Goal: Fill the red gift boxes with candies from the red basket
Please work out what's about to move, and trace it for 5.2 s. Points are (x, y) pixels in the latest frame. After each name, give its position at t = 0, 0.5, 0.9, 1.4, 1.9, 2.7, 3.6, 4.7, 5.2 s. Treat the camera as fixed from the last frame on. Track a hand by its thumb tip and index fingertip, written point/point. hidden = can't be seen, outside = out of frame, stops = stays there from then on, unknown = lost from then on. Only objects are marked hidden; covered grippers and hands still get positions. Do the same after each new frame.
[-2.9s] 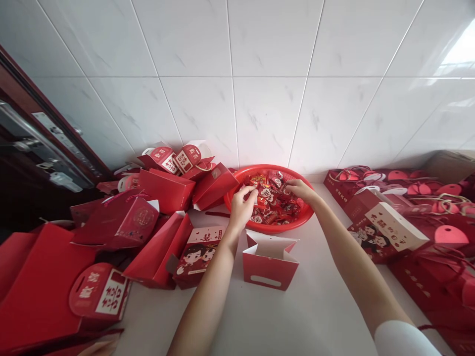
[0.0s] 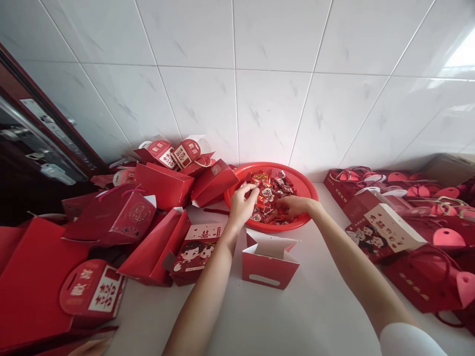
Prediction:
handful of red and yellow wrapped candies: hidden hidden (255, 187) (259, 185) (252, 177) (246, 173) (274, 190) (284, 202) (297, 221)
left hand: (257, 188)/(261, 189) (257, 189)/(261, 189) (256, 188)/(261, 188) (253, 184)/(257, 183) (245, 175)/(246, 174) (237, 173)/(239, 170) (265, 188)/(269, 186) (280, 210)/(276, 166) (265, 245)/(270, 245)
right hand: (292, 218)/(276, 212) (288, 217)/(277, 218) (277, 198)/(277, 196) (291, 208)/(285, 196) (273, 235)/(280, 233) (254, 238)/(242, 241) (292, 208)/(293, 208) (290, 204)/(288, 190) (307, 212)/(307, 205)

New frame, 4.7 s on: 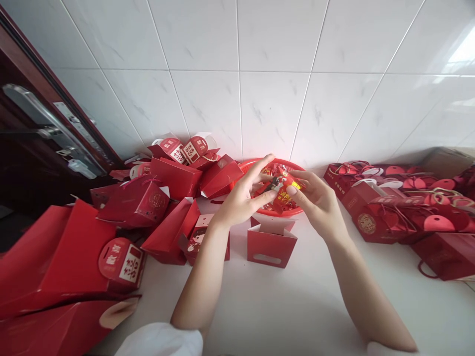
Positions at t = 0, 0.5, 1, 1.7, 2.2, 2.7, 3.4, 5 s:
red gift box with clear window: (271, 244) (271, 244) (271, 235) (271, 234) (274, 230) (274, 214) (282, 220) (289, 220)
handful of red and yellow wrapped candies: (283, 185) (293, 200) (279, 207) (270, 246) (271, 247) (273, 236) (283, 240) (289, 238)
left hand: (279, 191)/(276, 155) (266, 224)/(271, 224) (270, 224)/(273, 208) (270, 228)/(279, 207) (268, 224)/(278, 209) (267, 190)/(274, 186) (268, 187)/(269, 166) (271, 191)/(275, 190)
right hand: (287, 186)/(286, 176) (301, 191)/(302, 187) (283, 204)/(283, 199) (274, 216)/(272, 232) (289, 203)/(280, 202) (291, 191)/(286, 187) (295, 184)/(296, 194) unknown

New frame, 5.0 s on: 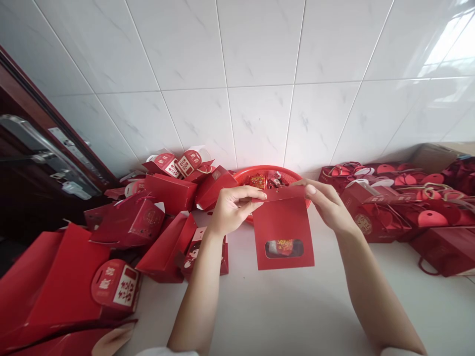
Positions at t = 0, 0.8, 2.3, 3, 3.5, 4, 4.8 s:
red gift box with clear window: (283, 228) (283, 217) outside (454, 257) (454, 259) (415, 241) (415, 241)
red and white gift box with cartoon couple: (198, 250) (198, 250) (198, 250) (198, 250) (198, 250) (198, 250) (232, 281)
handful of red and yellow wrapped candies: (283, 247) (282, 237) (430, 265) hidden hidden hidden hidden
left hand: (262, 201)/(267, 199) (268, 191)/(253, 206) (257, 187)/(260, 200) (256, 189)/(259, 202) (249, 193)/(253, 205) (215, 221)/(215, 214) (246, 261)/(264, 223)

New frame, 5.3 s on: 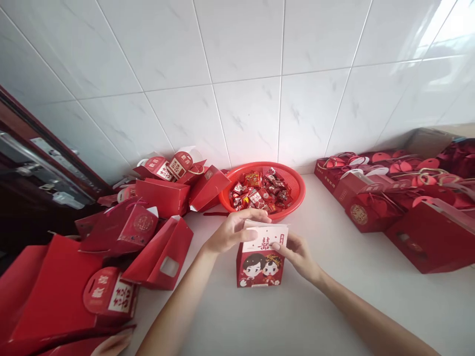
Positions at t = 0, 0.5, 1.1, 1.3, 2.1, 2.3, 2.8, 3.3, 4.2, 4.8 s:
red and white gift box with cartoon couple: (261, 256) (263, 246) (261, 261) stops
handful of dark red and orange wrapped candies: hidden hidden hidden hidden hidden (275, 178) (279, 177) (281, 180) (285, 179) (284, 178)
left hand: (260, 235)/(269, 221) (265, 221)/(266, 226) (265, 226)/(267, 228) (258, 208)/(264, 217) (253, 189)/(259, 187) (255, 193)/(261, 190) (259, 193)/(263, 193) (258, 181)/(263, 185) (262, 213)/(263, 206) (250, 190)/(257, 191)
right hand: (273, 244)/(267, 239) (272, 245)/(279, 248) (290, 213)/(285, 215) (286, 186)/(284, 189) (274, 194)/(276, 190) (266, 184)/(272, 182) (271, 180)/(276, 180) (274, 170)/(269, 177) (275, 178)/(279, 178) (274, 177)/(279, 178)

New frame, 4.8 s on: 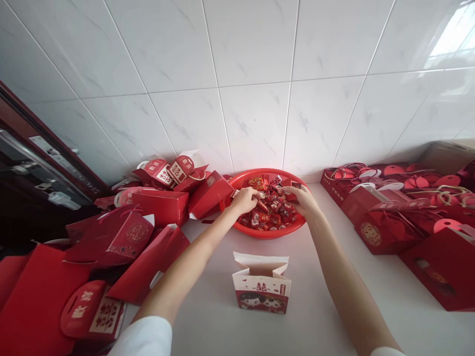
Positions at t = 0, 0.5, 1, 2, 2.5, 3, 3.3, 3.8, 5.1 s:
red and white gift box with cartoon couple: (262, 285) (262, 285) (262, 285) (262, 285) (262, 285) (262, 285) (267, 293) (257, 259) (264, 255)
handful of dark red and orange wrapped candies: (291, 190) (292, 191) (287, 191) (292, 187) (281, 190) (303, 199) (301, 206) (295, 208) (289, 205)
left hand: (253, 199)/(260, 200) (263, 217)/(266, 215) (270, 197)/(273, 195) (271, 200)/(271, 193) (260, 204)/(254, 187) (252, 256)/(254, 259) (256, 278)/(262, 252) (248, 228)/(257, 235) (262, 255)/(267, 230)
right hand: (280, 188)/(285, 189) (282, 184)/(284, 187) (273, 198)/(280, 196) (283, 183)/(286, 182) (271, 193)/(270, 185) (287, 203)/(286, 191) (283, 213)/(282, 201) (278, 216)/(277, 204) (274, 207)/(282, 209)

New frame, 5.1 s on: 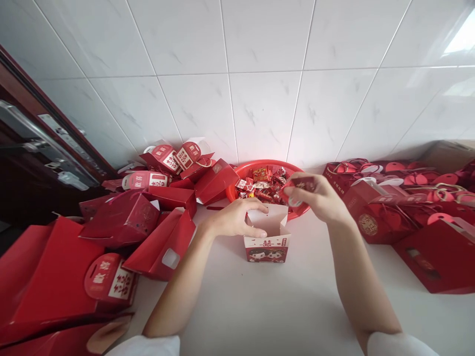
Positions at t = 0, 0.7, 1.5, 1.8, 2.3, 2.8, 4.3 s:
red and white gift box with cartoon couple: (267, 238) (267, 239) (269, 242) (270, 248) (266, 236) (269, 227) (273, 222)
handful of dark red and orange wrapped candies: (296, 190) (282, 196) hidden hidden hidden hidden hidden
left hand: (266, 236)/(271, 215) (265, 235)/(269, 214) (263, 239)/(273, 219) (264, 247)/(276, 230) (264, 225)/(269, 217) (255, 208)/(256, 201) (253, 198)/(256, 197)
right hand: (283, 190)/(289, 194) (279, 197)/(284, 197) (288, 191)/(283, 191) (295, 191)/(290, 190) (279, 230)/(273, 217) (278, 199)/(288, 204) (285, 185)/(292, 197)

